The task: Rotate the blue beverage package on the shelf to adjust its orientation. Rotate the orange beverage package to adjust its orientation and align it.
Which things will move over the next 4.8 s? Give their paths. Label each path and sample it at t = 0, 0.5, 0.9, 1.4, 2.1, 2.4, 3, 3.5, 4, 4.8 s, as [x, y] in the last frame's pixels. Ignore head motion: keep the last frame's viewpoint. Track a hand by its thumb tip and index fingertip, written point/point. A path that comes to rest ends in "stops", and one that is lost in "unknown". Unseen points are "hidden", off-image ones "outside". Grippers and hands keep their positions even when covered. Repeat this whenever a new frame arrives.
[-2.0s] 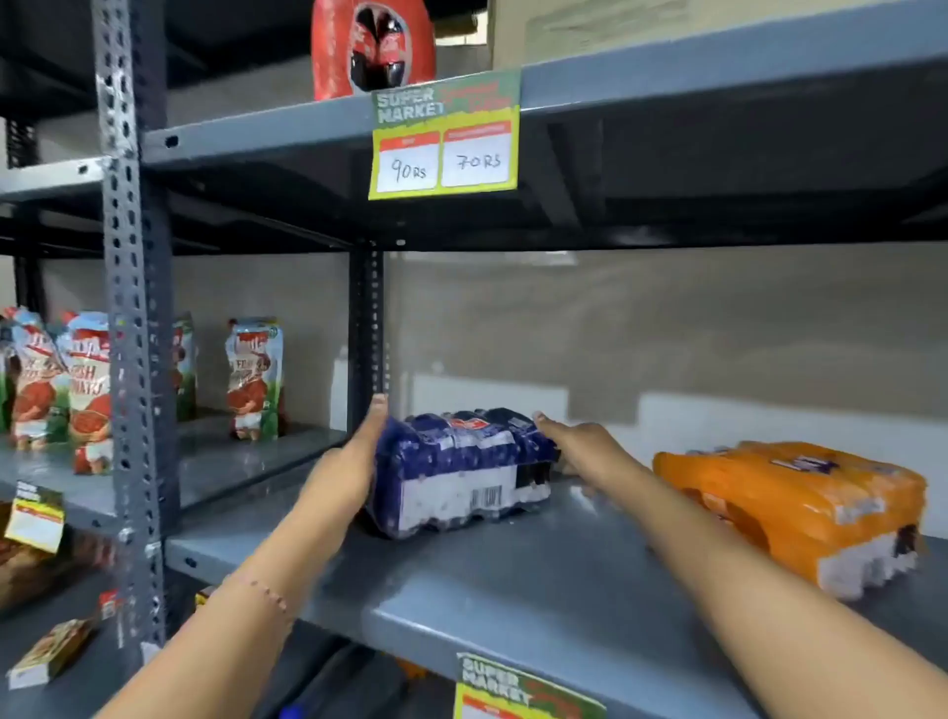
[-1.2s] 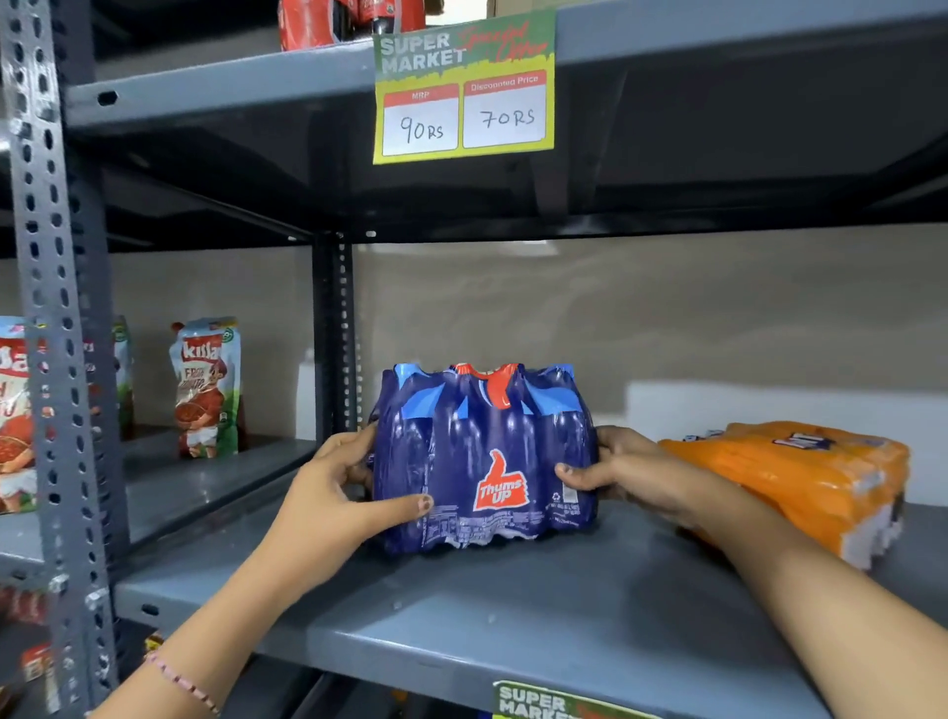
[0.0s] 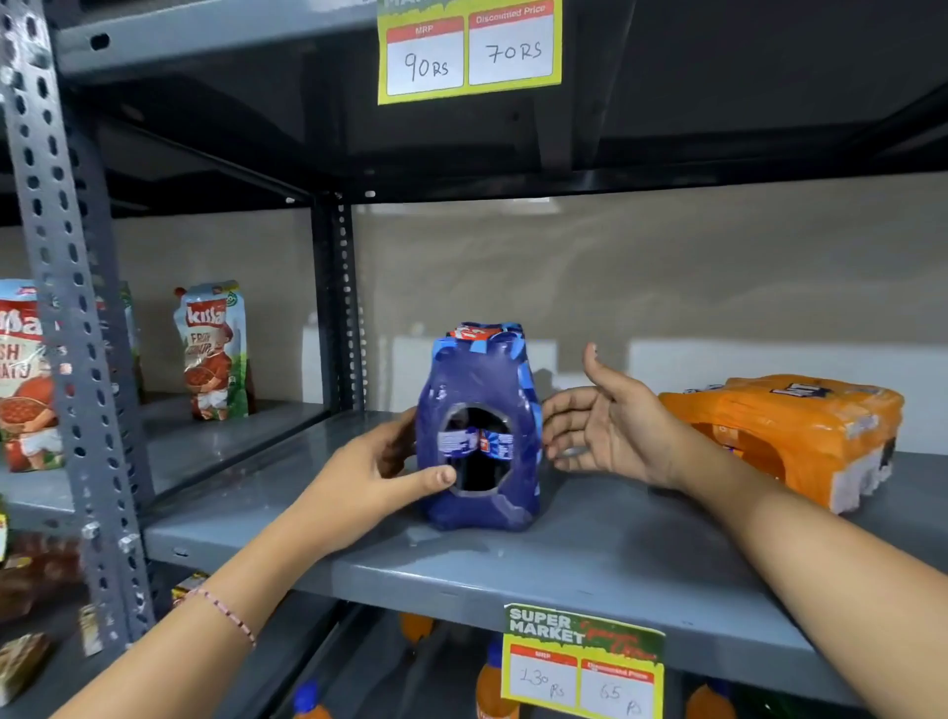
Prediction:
blue Thums Up bottle pack: [480, 427] [476, 408] [493, 401] [482, 430] [476, 442] [462, 444] [493, 436] stops
orange Fanta bottle pack: [788, 436] [788, 436] [788, 436] [788, 436] [788, 436] [788, 436] [763, 444] [766, 423] [791, 445] [776, 436]
left hand: [454, 477]/[447, 416] [384, 409]/[390, 420] [437, 407]/[421, 402] [389, 444]/[380, 421] [379, 450]/[377, 431] [389, 455]/[369, 417] [794, 387]/[753, 429] [796, 452]/[719, 381] [787, 491]/[735, 449] [682, 450]/[676, 435]
right hand: [582, 344]/[534, 418] [569, 368]/[568, 374] [537, 442]/[558, 395] [530, 503]/[550, 417] [529, 518]/[555, 426] [621, 418]/[638, 431] [815, 367]/[848, 409] [906, 401]/[863, 416] outside/[909, 449] [880, 426]/[872, 415]

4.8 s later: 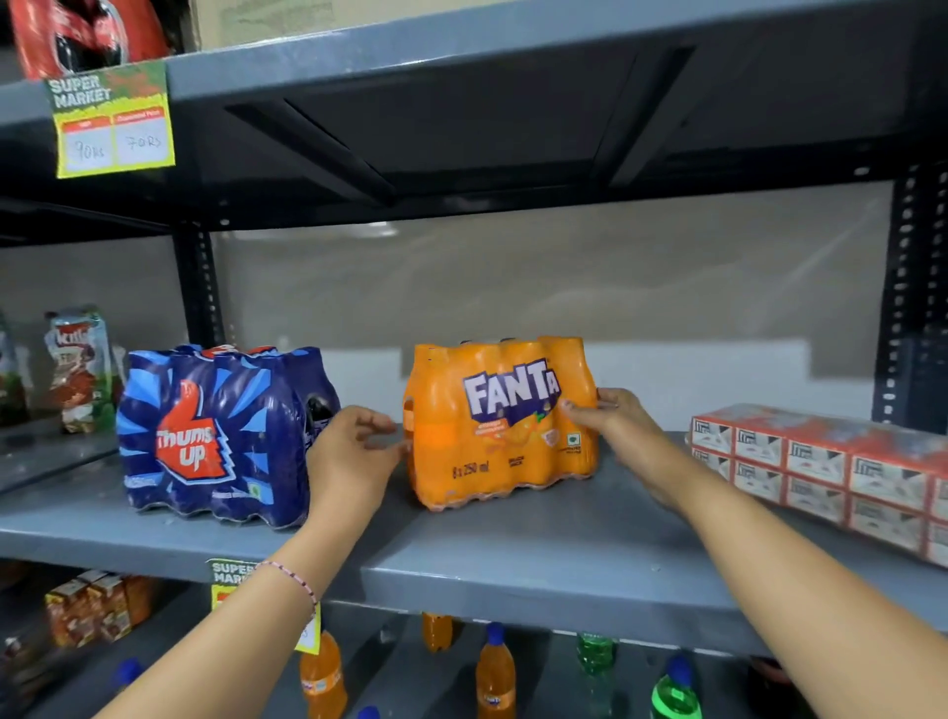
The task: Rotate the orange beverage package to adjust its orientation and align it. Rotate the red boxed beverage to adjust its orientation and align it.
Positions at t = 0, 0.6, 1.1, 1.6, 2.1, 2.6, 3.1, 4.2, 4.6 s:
orange Fanta bottle pack: [501, 421] [485, 436] [457, 443] [448, 441] [489, 439] [453, 438] stops
red Maaza carton pack: [824, 473] [824, 473] [824, 473] [824, 473] [824, 473] [856, 488] [800, 471] [780, 471] [778, 476]
left hand: [407, 435]/[391, 423] [412, 446]/[399, 436] [371, 465]/[351, 440] [357, 473]/[358, 434] [407, 461]/[400, 435] [367, 457]/[342, 391] [622, 420]/[644, 361] [648, 378]/[737, 456] [634, 373]/[625, 385]
right hand: [556, 408]/[562, 400] [525, 473]/[559, 422] [515, 537]/[544, 455] [509, 544]/[542, 466] [562, 541]/[596, 466] [856, 408]/[913, 442] [830, 439]/[900, 435] [765, 576]/[756, 453] [919, 557]/[851, 471]

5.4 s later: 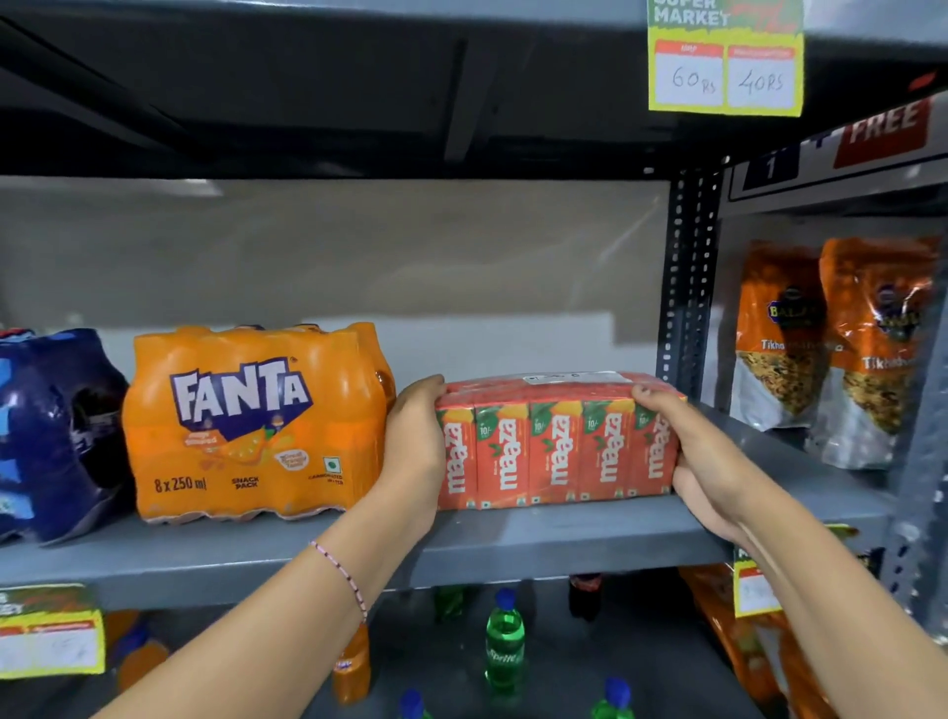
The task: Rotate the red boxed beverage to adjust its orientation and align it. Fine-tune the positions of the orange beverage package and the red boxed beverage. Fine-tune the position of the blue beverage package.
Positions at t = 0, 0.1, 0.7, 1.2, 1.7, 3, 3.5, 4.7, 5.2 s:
blue Thums Up bottle pack: [52, 434] [52, 434] [52, 434] [52, 434] [52, 434] [52, 434] [52, 434] [45, 434] [76, 432]
orange Fanta bottle pack: [259, 422] [259, 422] [259, 422] [259, 422] [259, 422] [342, 420] [343, 419] [354, 422] [354, 422]
red Maaza carton pack: [555, 442] [555, 445] [617, 440] [633, 437] [629, 436] [629, 436] [614, 440] [347, 460] [347, 460]
left hand: [437, 376]/[463, 396] [431, 384]/[466, 405] [501, 384]/[523, 404] [518, 382]/[532, 397] [146, 462]/[111, 424] [275, 481]/[253, 426] [269, 479]/[270, 424] outside outside
right hand: [632, 391]/[616, 391] [634, 393]/[618, 392] [706, 389]/[677, 389] [730, 383]/[695, 393] [434, 465]/[425, 435] [513, 466]/[528, 386] [525, 472]/[544, 396] [128, 486]/[170, 431] [177, 485]/[221, 417]

